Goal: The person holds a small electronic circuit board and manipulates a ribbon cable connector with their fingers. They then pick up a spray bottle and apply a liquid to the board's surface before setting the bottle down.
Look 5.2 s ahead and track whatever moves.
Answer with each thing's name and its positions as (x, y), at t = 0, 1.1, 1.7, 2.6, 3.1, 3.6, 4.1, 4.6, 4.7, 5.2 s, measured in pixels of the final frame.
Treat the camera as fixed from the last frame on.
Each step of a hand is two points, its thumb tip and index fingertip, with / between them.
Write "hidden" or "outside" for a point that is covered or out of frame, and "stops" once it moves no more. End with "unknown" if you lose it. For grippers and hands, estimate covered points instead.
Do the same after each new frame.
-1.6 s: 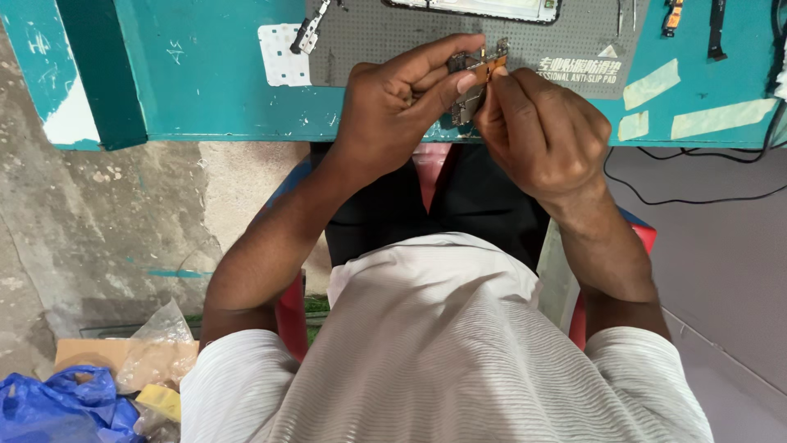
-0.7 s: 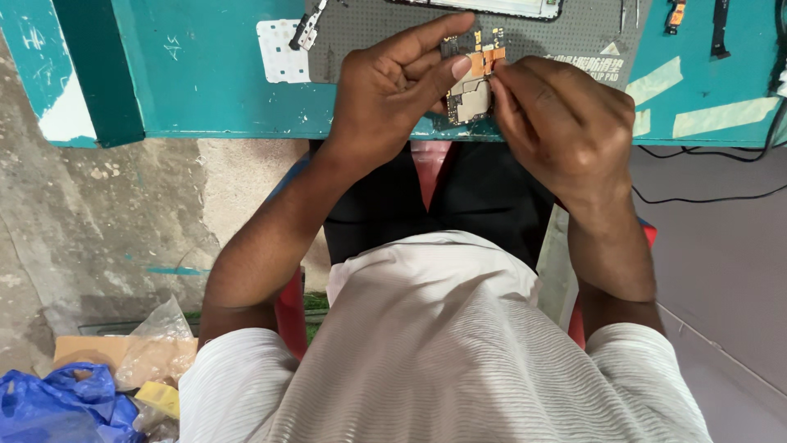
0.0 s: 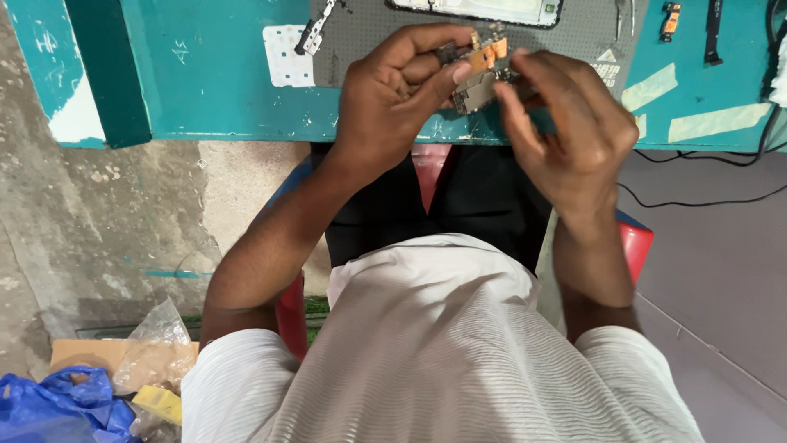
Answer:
small circuit board with orange ribbon cable: (477, 70) (495, 76) (482, 55) (483, 59) (481, 55) stops
left hand: (457, 78)/(459, 38) (458, 98)/(476, 69) (456, 92)/(466, 44) (457, 101)/(462, 48) (454, 93)/(459, 42) (452, 91)/(459, 45) (455, 95)/(463, 49) (451, 91)/(458, 39) (452, 92)/(459, 39) (460, 90)/(464, 37)
right hand: (501, 82)/(520, 57) (517, 40)/(517, 28) (521, 61)/(528, 34) (489, 88)/(484, 71) (488, 80)/(485, 63) (478, 68)/(482, 60) (479, 67)/(484, 59) (486, 74)/(479, 58) (484, 76)/(477, 59) (487, 75)/(485, 65)

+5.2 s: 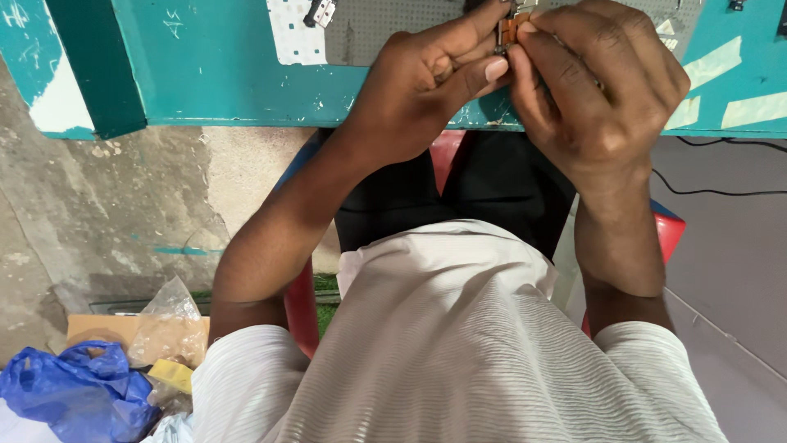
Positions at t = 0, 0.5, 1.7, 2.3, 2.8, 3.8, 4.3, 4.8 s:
small circuit board with orange ribbon cable: (521, 16) (516, 17) (537, 17) (546, 20) (532, 18) stops
left hand: (495, 65)/outside (487, 66)/(500, 6) (485, 68)/(500, 16) (496, 74)/(511, 24) (488, 72)/(499, 23) (481, 68)/(496, 37) (482, 67)/(497, 28) (481, 67)/(499, 23)
right hand: (529, 46)/(531, 36) (523, 51)/(530, 34) (499, 65)/(519, 42) (502, 63)/(522, 50) (495, 62)/(541, 36) (491, 60)/(519, 50) (495, 58)/(536, 37) (495, 61)/(543, 42)

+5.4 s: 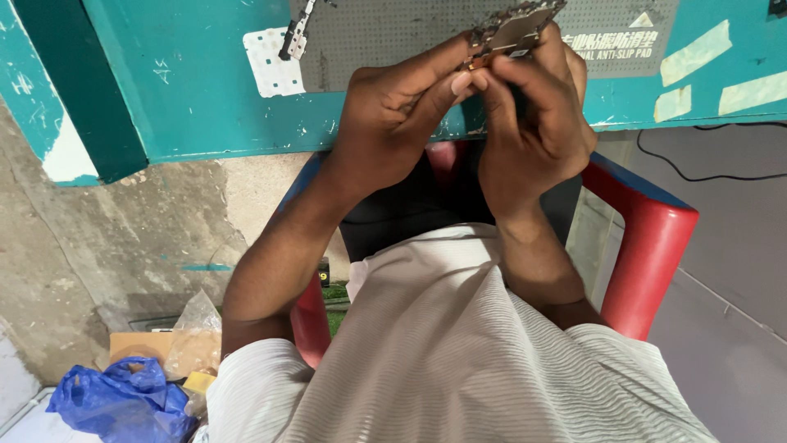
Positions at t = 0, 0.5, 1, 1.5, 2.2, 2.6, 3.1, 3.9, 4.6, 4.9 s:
small circuit board with orange ribbon cable: (513, 33) (506, 32) (497, 28) (508, 39) (513, 54) (512, 49) (510, 46) (513, 45) (506, 60) (513, 59)
left hand: (466, 84)/(475, 43) (463, 86)/(471, 41) (457, 84)/(464, 37) (460, 77)/(466, 27) (465, 90)/(477, 38) (466, 86)/(477, 36) (464, 86)/(475, 32) (466, 88)/(475, 38) (461, 77)/(470, 33) (471, 94)/outside
right hand: (474, 68)/(505, 59) (472, 70)/(505, 54) (471, 73)/(523, 39) (489, 74)/(553, 1) (484, 89)/(554, 1) (488, 87)/outside (487, 81)/outside (490, 82)/outside (500, 78)/(558, 6) (519, 87)/(572, 20)

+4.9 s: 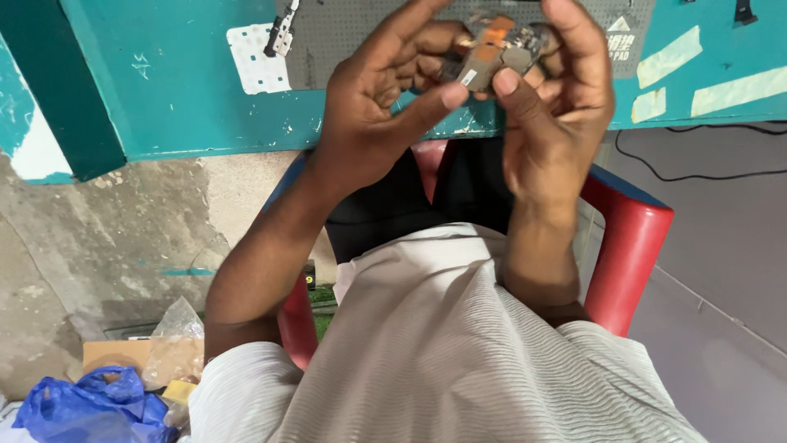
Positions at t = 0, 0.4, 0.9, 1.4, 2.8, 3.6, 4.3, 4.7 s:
small circuit board with orange ribbon cable: (498, 54) (493, 50) (488, 38) (490, 38) (486, 42) stops
left hand: (458, 87)/outside (456, 77)/(456, 34) (456, 74)/(454, 29) (460, 80)/(451, 30) (464, 72)/(452, 29) (461, 75)/(452, 28) stops
right hand: (504, 83)/(553, 19) (470, 77)/(516, 35) (489, 56)/(546, 0) (487, 49)/outside (498, 45)/outside (482, 48)/outside (509, 43)/outside (478, 53)/outside

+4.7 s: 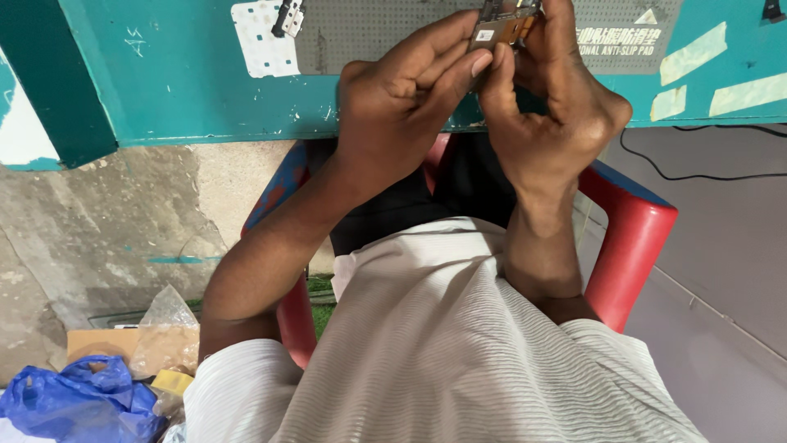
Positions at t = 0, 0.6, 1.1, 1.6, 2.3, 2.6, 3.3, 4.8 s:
small circuit board with orange ribbon cable: (504, 28) (503, 29) (504, 36) (504, 33) (506, 44) stops
left hand: (477, 67)/(468, 11) (478, 65)/(468, 12) (479, 65)/(466, 21) (479, 73)/(468, 30) (480, 81)/(467, 35) (480, 77)/(466, 27) (484, 89)/(483, 36) (479, 75)/(480, 29)
right hand: (499, 38)/outside (501, 36)/outside (523, 34)/outside (502, 42)/outside (533, 29)/outside (508, 70)/(530, 46) (505, 70)/(528, 63) (503, 68)/(518, 58)

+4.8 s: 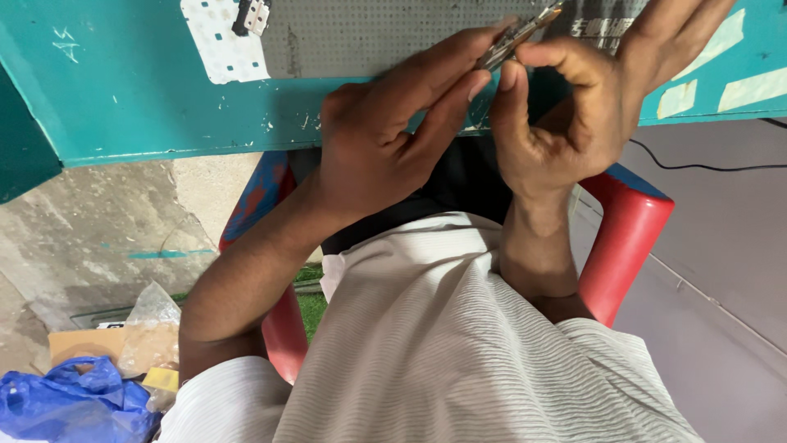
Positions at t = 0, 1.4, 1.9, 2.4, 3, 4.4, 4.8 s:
left hand: (479, 82)/(481, 30) (479, 97)/(484, 46) (467, 97)/(468, 48) (481, 93)/(487, 37) (473, 83)/(476, 35) (488, 95)/(492, 44) (487, 102)/(494, 53)

